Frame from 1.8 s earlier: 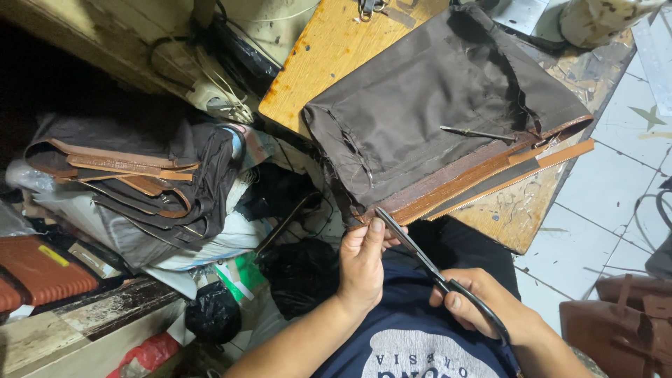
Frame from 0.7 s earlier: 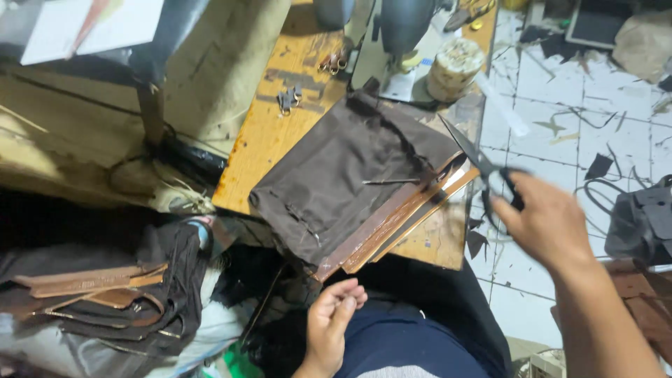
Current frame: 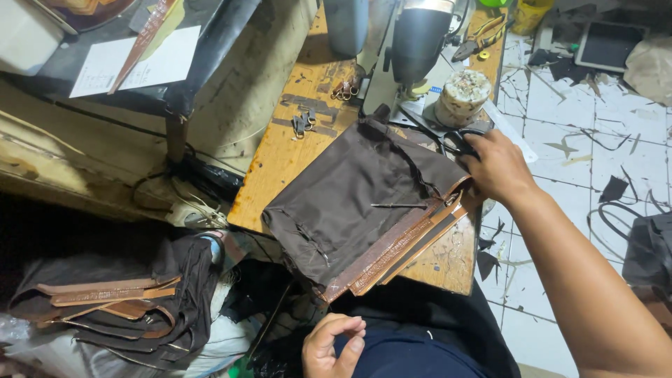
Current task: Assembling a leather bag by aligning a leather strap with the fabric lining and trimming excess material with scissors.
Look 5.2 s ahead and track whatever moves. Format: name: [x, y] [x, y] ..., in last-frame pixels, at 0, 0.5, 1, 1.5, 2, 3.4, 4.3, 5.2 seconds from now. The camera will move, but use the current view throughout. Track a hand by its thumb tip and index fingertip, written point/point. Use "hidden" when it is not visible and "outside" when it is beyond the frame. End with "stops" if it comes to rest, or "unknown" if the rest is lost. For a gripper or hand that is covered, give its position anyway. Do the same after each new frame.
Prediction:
black-handled scissors: [441, 136] [453, 154] stops
thin dark metal tool: [399, 206] [386, 206] hidden hidden hidden [380, 309] stops
left hand: [360, 334]/[359, 321] [338, 309]/[333, 289] [342, 299]/[325, 273] [333, 298]/[330, 290] [354, 297]/[354, 295] [363, 299]/[363, 291] [360, 299]/[361, 292] [365, 302]/[359, 295]
right hand: [462, 157]/[465, 137] [407, 212]/[393, 195] [481, 180]/[473, 180] [448, 174]/[453, 170] [443, 169]/[467, 152] [394, 312]/[386, 307] [389, 309]/[384, 310] [381, 307]/[381, 307]

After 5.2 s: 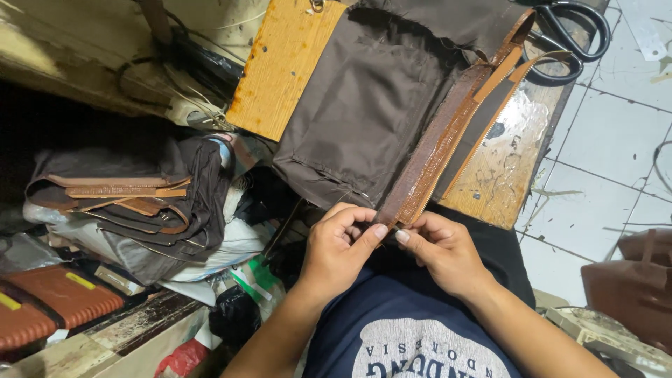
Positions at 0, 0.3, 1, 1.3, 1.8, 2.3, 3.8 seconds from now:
left hand: [382, 227]/[376, 218] [380, 225]/[375, 217] [376, 224]/[371, 213] [377, 223]/[372, 212] [369, 221]/[374, 217] [369, 218]/[375, 217] [369, 229]/[370, 217]
right hand: [399, 233]/[399, 232] [398, 233]/[398, 231] [391, 227]/[391, 227] [382, 222]/[382, 230] [383, 221]/[392, 233] [378, 222]/[390, 231] [396, 234]/[393, 239]

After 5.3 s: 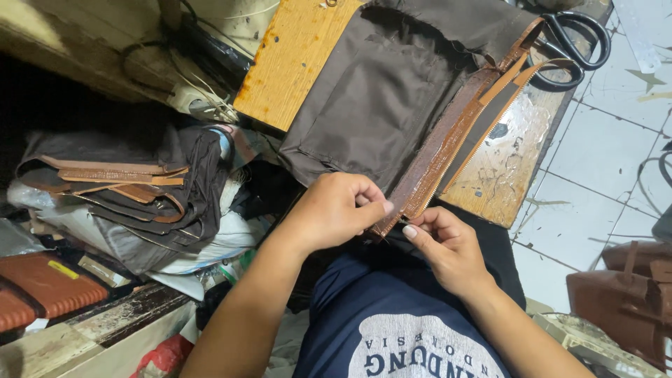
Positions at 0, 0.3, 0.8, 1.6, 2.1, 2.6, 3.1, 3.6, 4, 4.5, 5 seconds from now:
left hand: [381, 205]/[382, 207] [379, 205]/[381, 209] [377, 204]/[382, 206] [376, 205]/[380, 206] [370, 218]/[379, 206] [371, 216]/[380, 205] [371, 216]/[380, 205] [373, 206]/[380, 209] [379, 209]/[383, 208] [379, 210]/[382, 209] [372, 212]/[383, 205]
right hand: [404, 228]/[406, 224] [404, 231]/[405, 226] [401, 237]/[404, 228] [401, 234]/[400, 226] [407, 227]/[404, 225] [408, 225]/[407, 224] [410, 224]/[409, 222] [405, 227]/[404, 225] [399, 234]/[400, 230] [400, 235]/[394, 235] [405, 233]/[404, 230]

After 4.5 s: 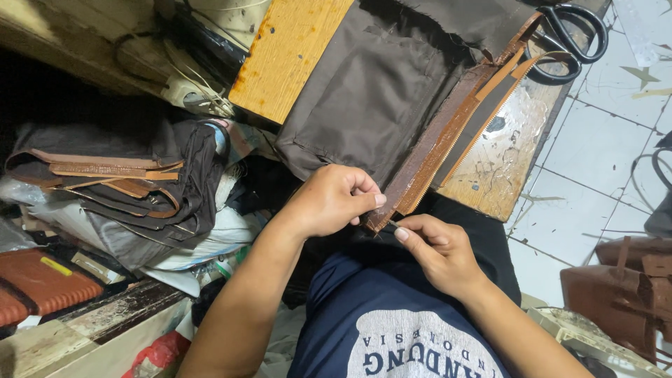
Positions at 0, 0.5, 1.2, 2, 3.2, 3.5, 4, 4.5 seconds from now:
brown fabric bag with leather trim: [403, 104] [402, 104] [401, 104] [402, 104] [392, 104] [389, 109] [395, 111] [395, 111]
thin dark metal tool: [393, 224] [397, 221] [393, 223] [391, 224] [487, 134] [513, 110] [516, 106] [520, 97]
left hand: [377, 204]/[379, 203] [370, 206]/[381, 199] [369, 206]/[379, 200] [366, 203]/[376, 200] [372, 205]/[379, 195] [368, 191]/[372, 180] outside outside
right hand: [398, 229]/[391, 229] [403, 227]/[402, 224] [399, 230]/[398, 225] [399, 228]/[391, 231] [488, 189]/[487, 195] [519, 126]/[528, 116] [525, 117]/[533, 101] [545, 110]/[545, 97]

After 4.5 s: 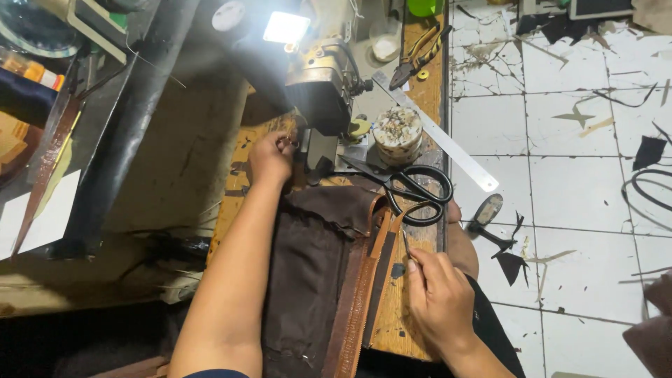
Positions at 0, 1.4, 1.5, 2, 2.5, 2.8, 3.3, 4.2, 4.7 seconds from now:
thin dark metal tool: [406, 246] [408, 247] [407, 247] [409, 259] [409, 266] stops
small leather tab with metal ring: [284, 144] [288, 151] [288, 149] [318, 277] outside outside outside outside outside
left hand: [288, 149]/[291, 138] [288, 159]/[286, 157] [286, 155]/[286, 155] [306, 275]/[311, 259] outside outside/[278, 359] outside outside outside
right hand: [414, 265]/[412, 252] [409, 268]/[411, 256] [409, 269]/[411, 256] [415, 297]/[411, 290] outside outside outside outside outside

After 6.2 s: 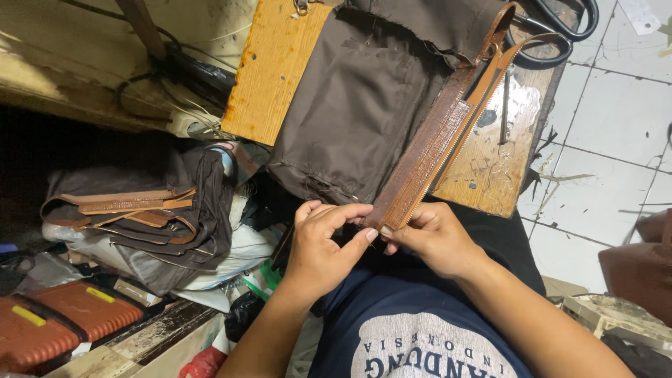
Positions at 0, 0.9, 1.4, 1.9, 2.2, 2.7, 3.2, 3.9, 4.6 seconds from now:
left hand: [374, 233]/[370, 209] [362, 229]/[367, 220] [363, 231]/[366, 223] [365, 232]/[367, 224] [363, 228]/[369, 221] [360, 230]/[365, 224] [368, 231]/[368, 230] [364, 228]/[366, 225] [365, 229]/[366, 218]

